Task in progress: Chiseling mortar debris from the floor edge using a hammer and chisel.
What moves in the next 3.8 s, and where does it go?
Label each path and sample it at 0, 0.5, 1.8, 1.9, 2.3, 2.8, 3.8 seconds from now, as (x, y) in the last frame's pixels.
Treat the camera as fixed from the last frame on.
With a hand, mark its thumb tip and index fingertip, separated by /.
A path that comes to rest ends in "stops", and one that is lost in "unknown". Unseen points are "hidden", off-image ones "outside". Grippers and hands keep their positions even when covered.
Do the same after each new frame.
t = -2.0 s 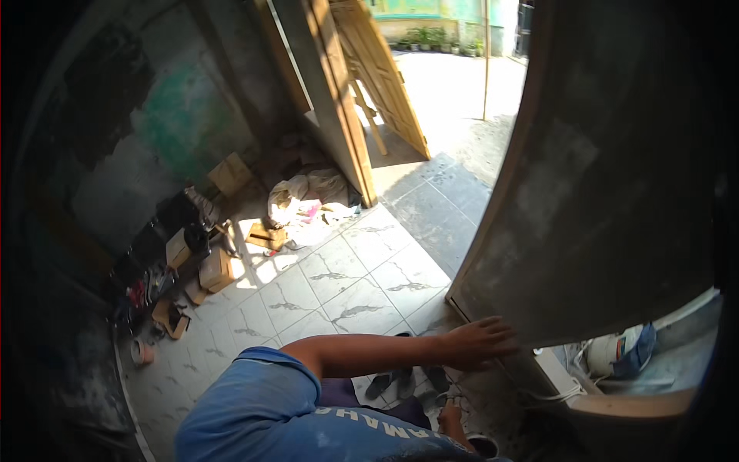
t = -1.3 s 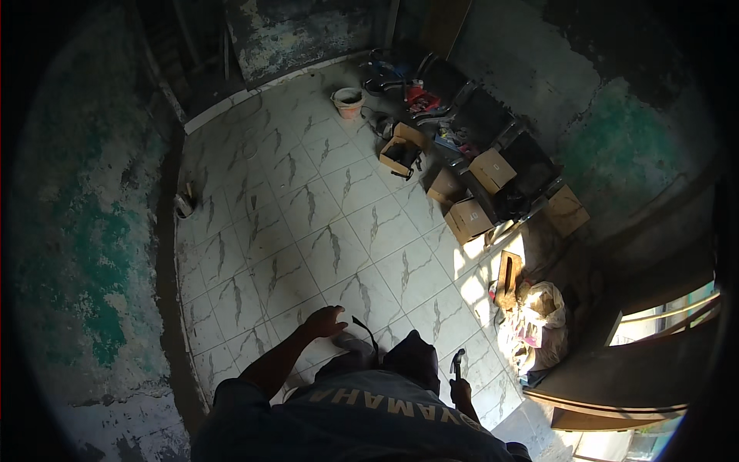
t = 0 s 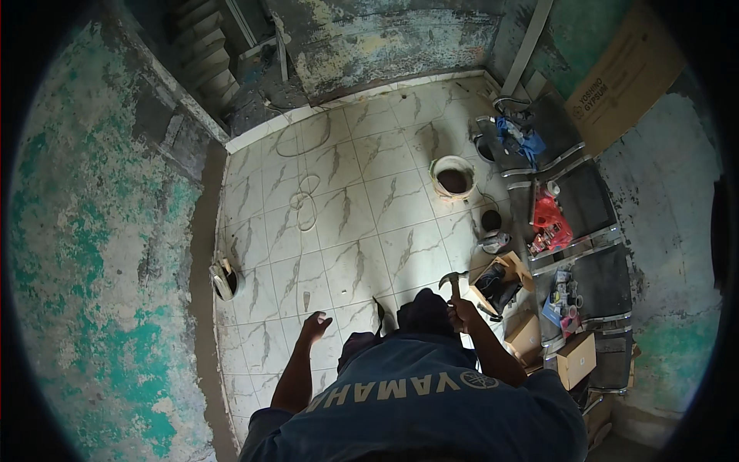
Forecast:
claw hammer with wooden handle: (456, 295) (454, 160) (465, 69) (460, 74) (450, 84) stops
left hand: (333, 320)/(325, 315) (374, 200)/(373, 198) (439, 60)/(436, 62) (441, 62)/(439, 63) (440, 80)/(439, 81) (443, 88)/(442, 89) (443, 86)/(442, 88)
right hand: (454, 295)/(449, 303) (450, 163)/(449, 169) (466, 71)/(468, 73) (463, 76)/(464, 77) (452, 86)/(453, 86) stops

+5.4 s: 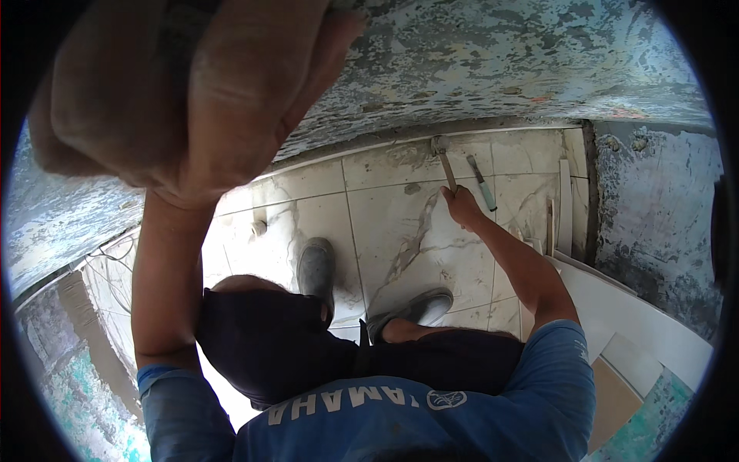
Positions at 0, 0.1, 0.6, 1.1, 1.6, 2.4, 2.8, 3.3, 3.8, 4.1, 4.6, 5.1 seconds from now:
left hand: (330, 3)/outside (357, 21)/outside (363, 28)/outside (343, 25)/outside (301, 12)/outside (408, 204)/(412, 193) (448, 170)/(445, 177) (453, 157)/(449, 165) (448, 149)/(438, 162) (451, 148)/(441, 161) (454, 147)/(446, 159) (461, 168)/(452, 168)
right hand: (443, 187)/(451, 197) (443, 189)/(452, 199) (443, 188)/(451, 199) (451, 187)/(461, 195) (447, 191)/(455, 200) (446, 188)/(450, 199) (447, 189)/(447, 196) (436, 189)/(436, 196) (426, 191)/(427, 198) (435, 191)/(435, 197) (436, 189)/(440, 193) (443, 181)/(432, 188)

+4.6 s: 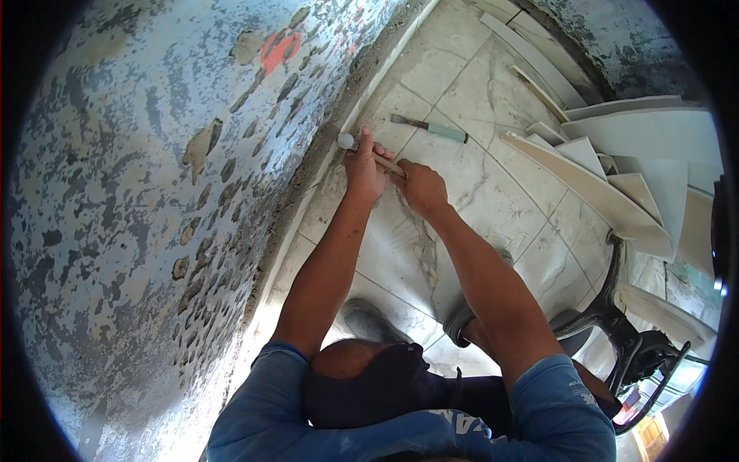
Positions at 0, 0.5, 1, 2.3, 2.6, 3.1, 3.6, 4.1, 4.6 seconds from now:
claw hammer with wooden handle: (379, 158) (396, 152) (483, 120) stops
chisel with pale green handle: (431, 127) (431, 127) (431, 127) (401, 127) (375, 157) (391, 137) (402, 133) (452, 108) (453, 112)
left hand: (366, 129)/(373, 145) (392, 140)/(387, 146) (365, 145)/(359, 156) (370, 262)/(363, 256) (385, 302)/(379, 297) (388, 300)/(380, 296) (386, 300)/(379, 297) (350, 321)/(341, 317) outside
right hand: (393, 178)/(402, 174) (389, 168)/(388, 182) (469, 138)/(476, 153) (405, 143)/(406, 124) (385, 164)/(376, 144) (390, 149)/(386, 129) (406, 144)/(399, 125) (453, 124)/(449, 108) outside

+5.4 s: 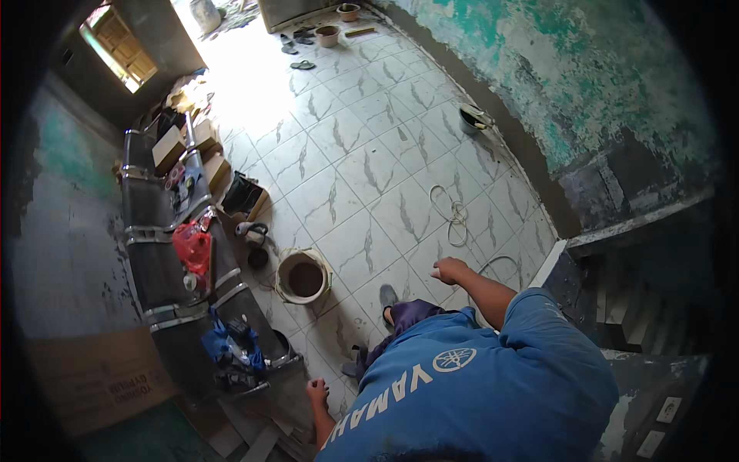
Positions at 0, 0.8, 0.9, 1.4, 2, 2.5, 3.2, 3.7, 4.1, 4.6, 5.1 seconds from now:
small metal scraper blade: (402, 134) (402, 134) (402, 134) (402, 136) (382, 166) (369, 287) (342, 429) (337, 445) (338, 441) (347, 441) (355, 432)
left hand: (322, 379)/(321, 381) (367, 182)/(358, 188) (379, 175)/(366, 179) (422, 191)/(408, 204) (448, 214)/(445, 229) (448, 268)/(456, 268) (405, 440)/(409, 445) outside outside stops
right hand: (431, 275)/(434, 266) (451, 148)/(460, 153) (439, 138)/(448, 144) (403, 138)/(411, 138) (385, 167)/(385, 166) (371, 289)/(365, 285) (342, 429)/(341, 431) (341, 440)/(338, 447) (346, 436)/(343, 441) (352, 436)/(351, 439) (358, 427)/(358, 429)

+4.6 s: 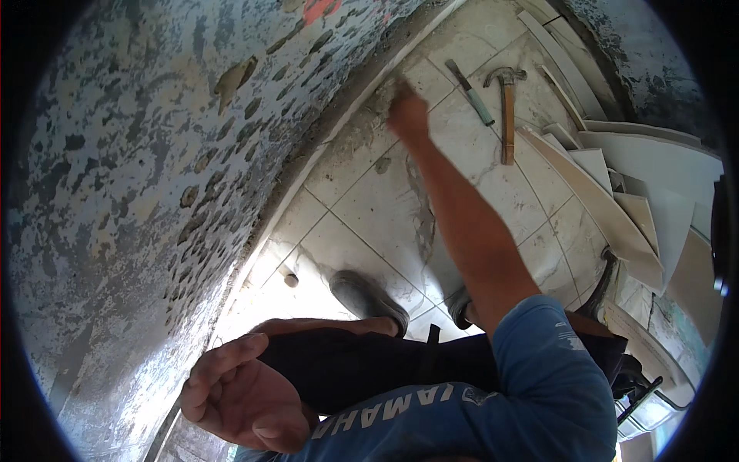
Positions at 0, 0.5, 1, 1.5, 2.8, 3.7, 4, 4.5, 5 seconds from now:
small metal scraper blade: (402, 90) (381, 116) (375, 110) (440, 118) (391, 106) (397, 91) (371, 117) (369, 121) (364, 123)
left hand: (268, 426)/(182, 355) (258, 461)/(184, 386) outside/(185, 404) outside/(191, 405) (243, 438)/(187, 364) (235, 434)/(186, 381) (237, 442)/(189, 379) (219, 426)/(180, 366) (224, 430)/(184, 373)
right hand: (388, 111)/(391, 94) (377, 141)/(373, 127) (383, 134)/(381, 125) (434, 115)/(438, 109) (394, 114)/(407, 115) (395, 97)/(401, 97) (375, 122)/(386, 122) (376, 146)/(376, 132) (377, 147)/(375, 142)

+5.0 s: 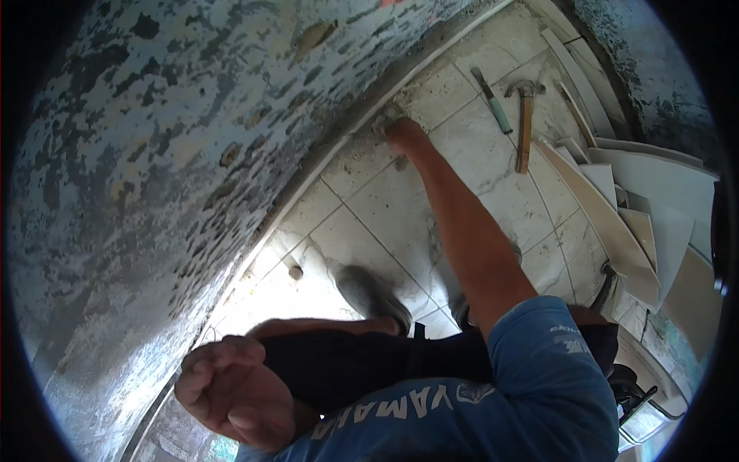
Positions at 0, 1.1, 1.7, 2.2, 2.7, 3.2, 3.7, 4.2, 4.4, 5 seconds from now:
small metal scraper blade: (387, 120) (383, 129) (376, 133) (385, 132) (393, 116) (413, 111) (404, 119) (407, 117) (425, 96) (393, 114)
left hand: (243, 425)/(196, 357) outside/(200, 412) (245, 428)/(193, 370) (279, 444)/(218, 381) (289, 441)/(227, 380) (261, 417)/(211, 354) (277, 430)/(222, 367) (268, 418)/(215, 353) (259, 420)/(211, 362) (259, 438)/(213, 371)
right hand: (395, 146)/(393, 140) (385, 135)/(390, 135) (383, 159)/(380, 155) (378, 138)/(385, 130) (390, 126)/(397, 126) (417, 123)/(422, 123) (402, 121)/(406, 132) (419, 129)/(425, 129) (424, 108)/(429, 105) (385, 134)/(392, 128)

